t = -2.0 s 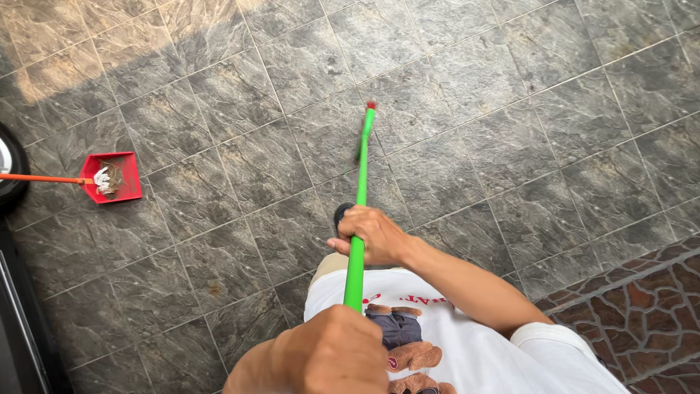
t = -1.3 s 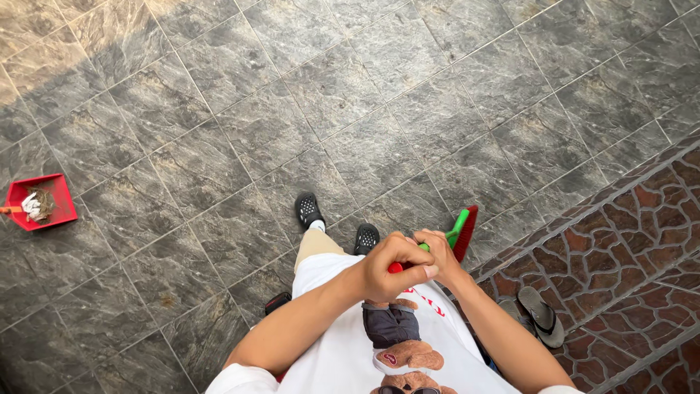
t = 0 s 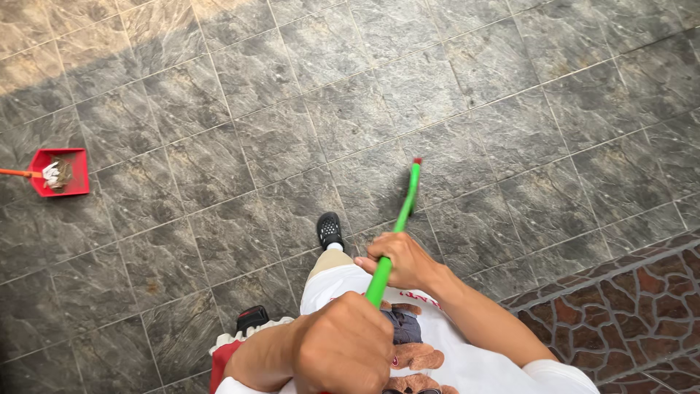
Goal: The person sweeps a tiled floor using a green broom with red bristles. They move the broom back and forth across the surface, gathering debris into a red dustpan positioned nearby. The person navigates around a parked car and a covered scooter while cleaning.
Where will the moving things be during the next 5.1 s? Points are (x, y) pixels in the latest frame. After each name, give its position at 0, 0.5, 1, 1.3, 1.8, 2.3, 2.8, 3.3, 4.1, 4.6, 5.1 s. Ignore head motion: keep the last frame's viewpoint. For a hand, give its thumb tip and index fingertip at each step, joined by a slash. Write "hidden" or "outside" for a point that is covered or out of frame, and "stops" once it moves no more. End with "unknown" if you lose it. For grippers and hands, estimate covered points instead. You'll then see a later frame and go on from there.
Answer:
green broom with red bristles: (398, 227) (542, 264) (440, 171) (386, 112) (546, 135) outside (664, 147) (526, 44) outside outside outside
left hand: (373, 391)/(348, 379) (540, 302)/(518, 300) (521, 283)/(501, 284) (480, 190)/(468, 194) (637, 260)/(595, 253) outside/(690, 216) outside (689, 100)/(670, 107) outside outside outside
right hand: (359, 263)/(385, 267) (489, 276)/(502, 276) (405, 204)/(429, 209) (375, 144)/(392, 145) (467, 191)/(495, 194) (618, 229)/(628, 224) (575, 191)/(586, 196) (485, 96)/(490, 91) (698, 183)/outside (695, 187)/(696, 184) (648, 130)/(636, 103)

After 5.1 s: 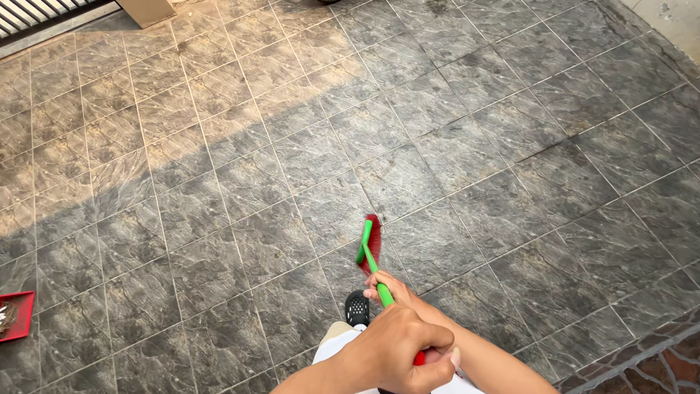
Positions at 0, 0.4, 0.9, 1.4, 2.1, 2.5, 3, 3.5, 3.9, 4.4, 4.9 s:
green broom with red bristles: (374, 269) (315, 242) (433, 276) (629, 331) (485, 276) (570, 313) (685, 339) (556, 248) (472, 194) (659, 233) outside
left hand: (447, 361)/(422, 363) (396, 326)/(381, 328) (371, 360)/(340, 349) (629, 363)/(593, 360) (653, 370)/(642, 375) outside outside/(658, 376) (673, 328)/(624, 332) (611, 270)/(588, 271) outside outside
right hand: (387, 312)/(377, 283) (321, 262)/(326, 257) (399, 301)/(410, 298) (564, 340)/(566, 334) (460, 292)/(466, 292) (514, 339)/(527, 336) (590, 340)/(606, 351) (499, 280)/(511, 284) (449, 222)/(461, 225) (573, 278)/(593, 281) (663, 286)/(685, 296)

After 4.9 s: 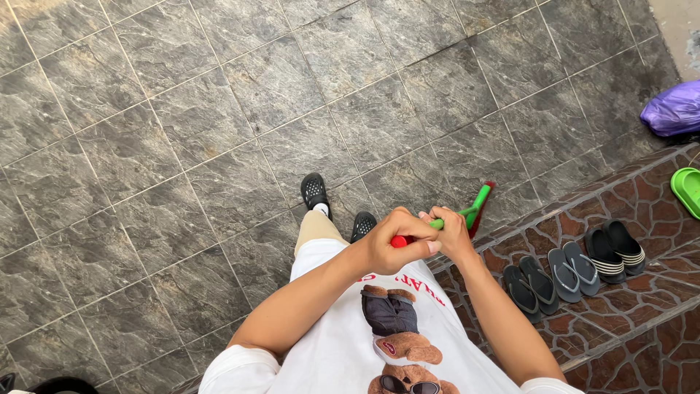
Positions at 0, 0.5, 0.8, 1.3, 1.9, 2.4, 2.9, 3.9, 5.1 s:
green broom with red bristles: (465, 213) (348, 136) (271, 82) (300, 24) (573, 110) (500, 80) (332, 61) (670, 68) (408, 55)
left hand: (433, 248)/(402, 244) (385, 245)/(363, 245) (352, 147)/(334, 155) (298, 99)/(251, 111) (567, 121)/(532, 128) (574, 115)/(534, 132) (456, 92)/(441, 104) (685, 75)/(644, 89) (558, 99)/(539, 110)
right hand: (422, 216)/(437, 225) (328, 174)/(345, 178) (271, 120)/(285, 124) (280, 104)/(292, 97) (507, 144)/(519, 142) (454, 137)/(462, 135) (328, 114)/(347, 108) (590, 123)/(597, 117) (393, 107)/(401, 104)

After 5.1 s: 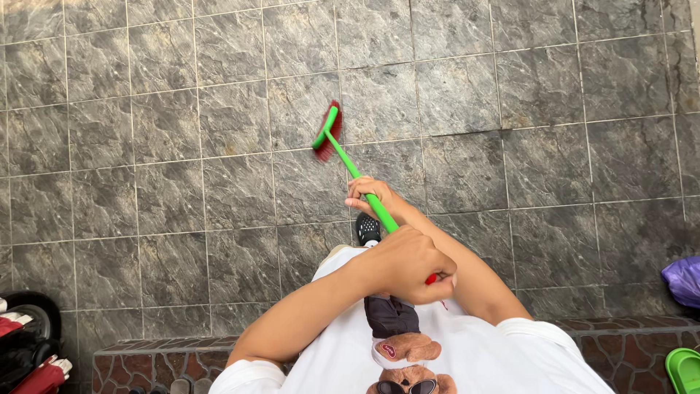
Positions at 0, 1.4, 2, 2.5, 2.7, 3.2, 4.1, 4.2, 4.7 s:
green broom with red bristles: (355, 174) (665, 282) (459, 170) (433, 110) (532, 120) outside (554, 78) (509, 82) (513, 34)
left hand: (444, 283)/(428, 283) (684, 337)/(642, 328) (583, 300)/(565, 302) (539, 226)/(502, 233) (598, 231)/(537, 236) outside outside/(697, 154) (661, 135)/(644, 146) (693, 112)/(640, 122)
right hand: (346, 203)/(356, 202) (571, 276)/(579, 278) (425, 205)/(444, 207) (406, 163)/(414, 155) (449, 178)/(465, 171) (653, 181)/(667, 181) (503, 137)/(519, 138) (469, 131)/(483, 130) (466, 116)/(478, 106)

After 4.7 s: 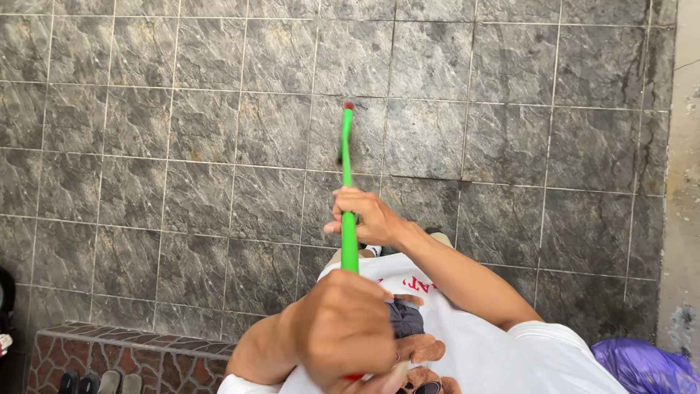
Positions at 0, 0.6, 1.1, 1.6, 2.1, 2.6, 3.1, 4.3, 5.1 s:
green broom with red bristles: (348, 183) (696, 248) (671, 223) (475, 177) (306, 146) (444, 63) (477, 15) outside outside
left hand: (397, 358)/(352, 355) (679, 280)/(631, 266) (673, 257)/(638, 253) (575, 300)/(560, 302) (413, 210)/(403, 216) (389, 123)/(361, 135) (489, 17)/(464, 32) (139, 35)/(120, 51) outside
right hand: (331, 227)/(347, 218) (609, 259)/(621, 257) (586, 239)/(593, 238) (442, 223)/(461, 220) (317, 180)/(327, 173) (404, 130)/(427, 126) (454, 84)/(469, 80) (237, 76)/(254, 72) outside

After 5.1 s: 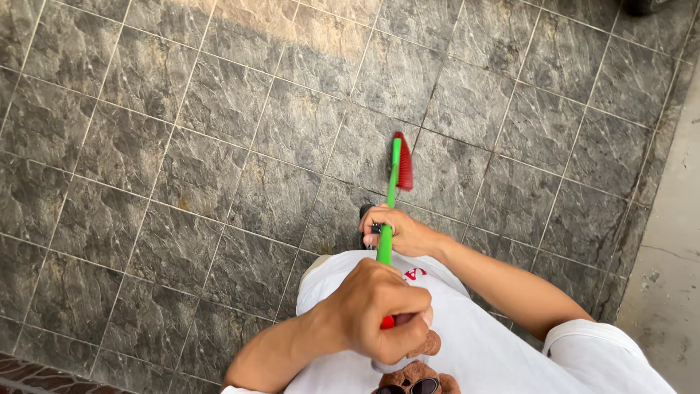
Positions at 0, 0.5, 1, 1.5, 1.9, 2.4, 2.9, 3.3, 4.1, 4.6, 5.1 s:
green broom with red bristles: (390, 201) (291, 188) (271, 316) (233, 339) (182, 300) outside outside outside outside outside outside
left hand: (419, 318)/(396, 323) (397, 263)/(385, 272) outside outside outside outside outside outside outside outside outside
right hand: (366, 243)/(371, 238) (295, 217)/(303, 212) (267, 316)/(273, 303) (244, 339)/(253, 334) (203, 304)/(204, 298) outside outside outside outside outside outside/(9, 392)

